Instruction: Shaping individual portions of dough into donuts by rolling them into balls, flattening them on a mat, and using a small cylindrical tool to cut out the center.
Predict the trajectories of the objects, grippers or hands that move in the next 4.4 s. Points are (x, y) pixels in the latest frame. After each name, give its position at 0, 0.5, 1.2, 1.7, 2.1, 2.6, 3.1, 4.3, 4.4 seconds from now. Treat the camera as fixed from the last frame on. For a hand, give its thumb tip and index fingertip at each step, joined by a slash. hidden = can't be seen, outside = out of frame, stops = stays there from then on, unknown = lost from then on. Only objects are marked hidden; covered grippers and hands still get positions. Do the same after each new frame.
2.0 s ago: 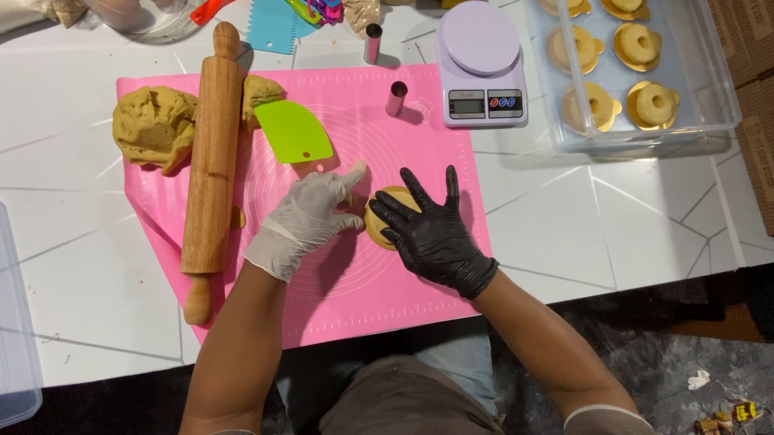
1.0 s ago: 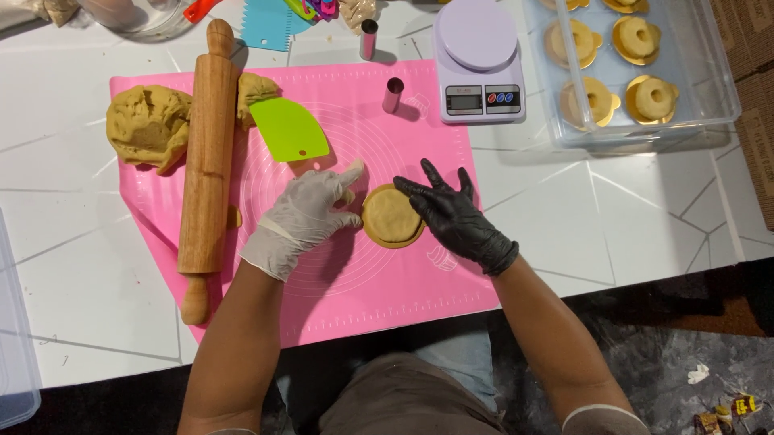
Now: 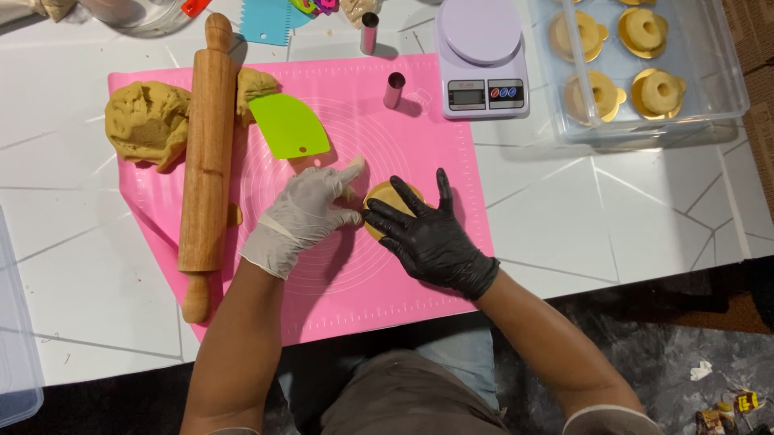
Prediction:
left hand: (364, 222)/(372, 176) (360, 223)/(367, 170) (363, 226)/(361, 193) (363, 224)/(362, 169) stops
right hand: (383, 237)/(367, 214) (385, 248)/(373, 221) (383, 228)/(373, 201) (393, 232)/(384, 207) (403, 230)/(391, 204) (390, 232)/(378, 201) (393, 227)/(384, 199) (394, 248)/(386, 217) (385, 244)/(382, 212)

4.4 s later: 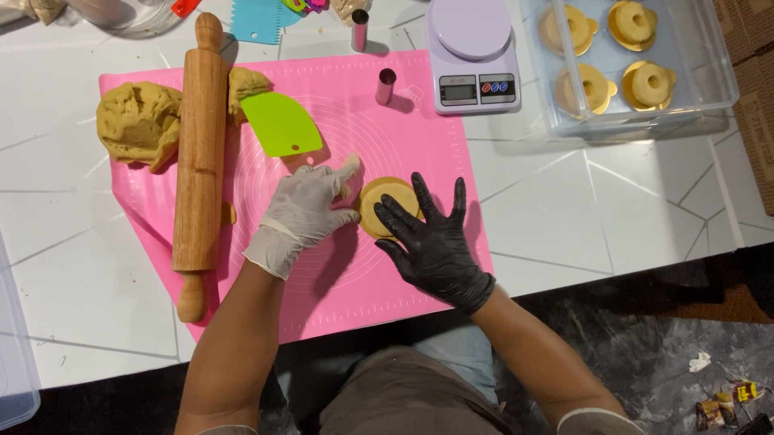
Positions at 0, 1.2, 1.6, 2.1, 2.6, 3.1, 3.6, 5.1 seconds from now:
left hand: (357, 220)/(358, 166) (356, 220)/(359, 165) (354, 220)/(360, 165) (355, 219)/(360, 163) (356, 220)/(361, 162) (355, 220)/(362, 164) (356, 219)/(363, 164) (361, 238)/(355, 191)
right hand: (378, 239)/(374, 207) (409, 228)/(404, 206) (400, 228)/(399, 201) (413, 233)/(410, 206) (401, 252)/(397, 217) (384, 253)/(379, 213) (369, 263)/(366, 216) (415, 164)/(401, 142)

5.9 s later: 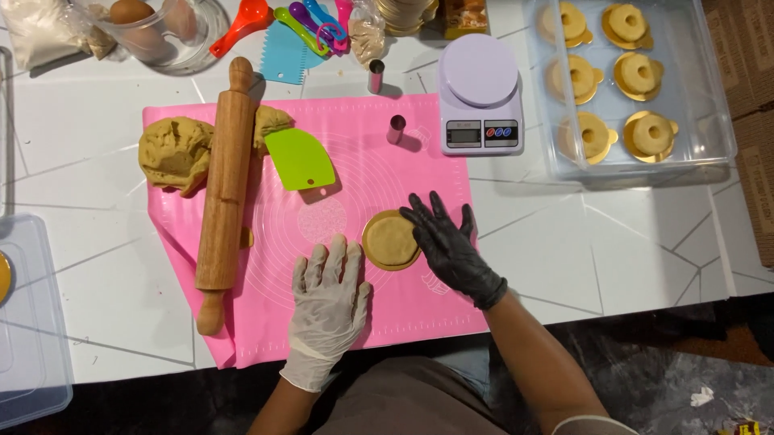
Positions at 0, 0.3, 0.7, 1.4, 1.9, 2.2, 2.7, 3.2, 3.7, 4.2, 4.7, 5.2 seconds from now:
small metal cylinder cutter: (395, 129) (395, 129) (395, 129) (395, 129) (395, 129) (395, 129) (395, 129) (395, 129) (395, 132) (423, 193) (395, 237) (393, 237)
right hand: (420, 236)/(404, 210) (431, 240)/(411, 216) (437, 270)/(426, 240) (432, 274)/(422, 242) (436, 268)/(424, 239) (430, 252)/(420, 223) (432, 262)/(431, 232) (423, 212)/(422, 192) (399, 131)/(395, 126) (438, 199)/(431, 178) (398, 242)/(394, 230) (397, 244)/(393, 231)

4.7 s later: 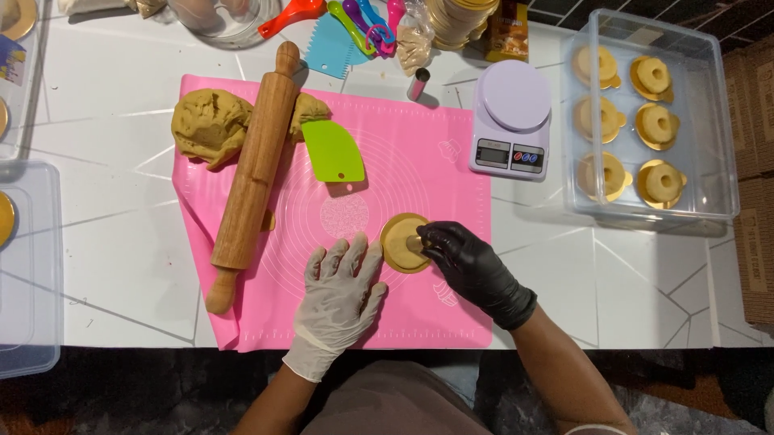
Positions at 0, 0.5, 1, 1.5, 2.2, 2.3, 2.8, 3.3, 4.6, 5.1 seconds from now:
small metal cylinder cutter: (418, 243) (416, 242) (416, 241) (415, 241) (415, 240) (414, 241) (415, 240) (414, 240) (417, 240) (441, 216)
right hand: (422, 248)/(420, 236) (420, 250)/(418, 236) (422, 251)/(418, 238) (423, 249)/(415, 239) (428, 253)/(410, 233) (428, 252)/(410, 234) (411, 250)/(415, 244) (407, 253)/(412, 242) (408, 248)/(419, 239) (460, 214)/(462, 200)

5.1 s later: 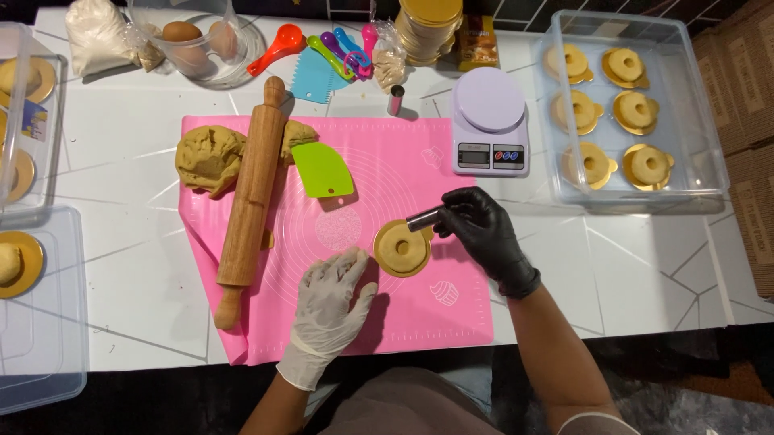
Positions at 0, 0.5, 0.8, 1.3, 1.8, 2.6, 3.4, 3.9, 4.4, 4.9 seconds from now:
dough round on gold base: (402, 248) (402, 248) (402, 248) (402, 248) (402, 248) (402, 250) (408, 244) (413, 218) (423, 198) (426, 185)
small metal cylinder cutter: (424, 219) (406, 193) (404, 200) (420, 146) stops
left hand: (372, 286)/(365, 252) (393, 202)/(388, 177) (396, 212)/(389, 183) (361, 210)/(364, 193) (360, 224)/(353, 214) (378, 271)/(371, 255) (384, 258)/(378, 242) (374, 232)/(372, 216) (388, 203)/(386, 187) (385, 189)/(384, 172)
right hand: (441, 214)/(442, 201) (419, 186)/(407, 193) (405, 204)/(407, 230) (411, 154)/(426, 141) (425, 165)/(430, 145) (431, 235)/(429, 229) (433, 232)/(434, 224) (442, 214)/(438, 199) (459, 197)/(456, 178) (464, 185)/(462, 164)

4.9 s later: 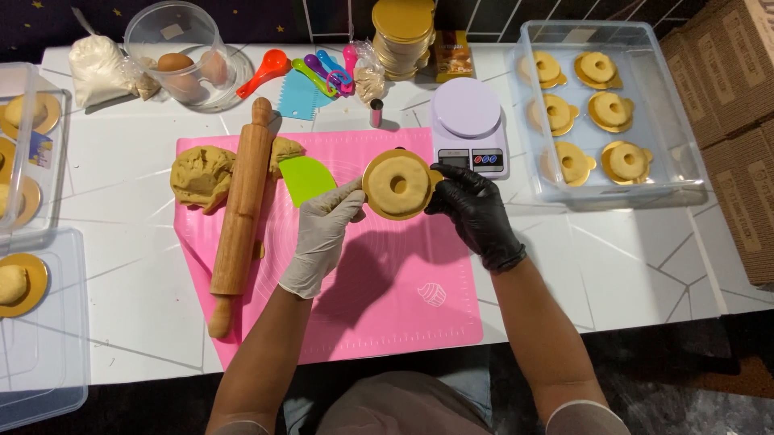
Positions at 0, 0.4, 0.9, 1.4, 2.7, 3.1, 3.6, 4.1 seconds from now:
dough round on gold base: (398, 185) (398, 185) (397, 196) (430, 202) (648, 222) (642, 221) stops
left hand: (363, 192)/(362, 177) (362, 192)/(362, 177) (363, 202)/(362, 186) (368, 234)/(369, 221) (369, 241)/(374, 230) (367, 240)/(372, 233) (372, 243)/(370, 227) (355, 248)/(351, 242)
right hand: (438, 185)/(436, 166) (440, 188)/(437, 169) (437, 200)/(433, 179) (466, 204)/(462, 184) (673, 233)/(677, 214) (669, 220)/(661, 210) (432, 235)/(438, 203) (431, 234)/(431, 218)

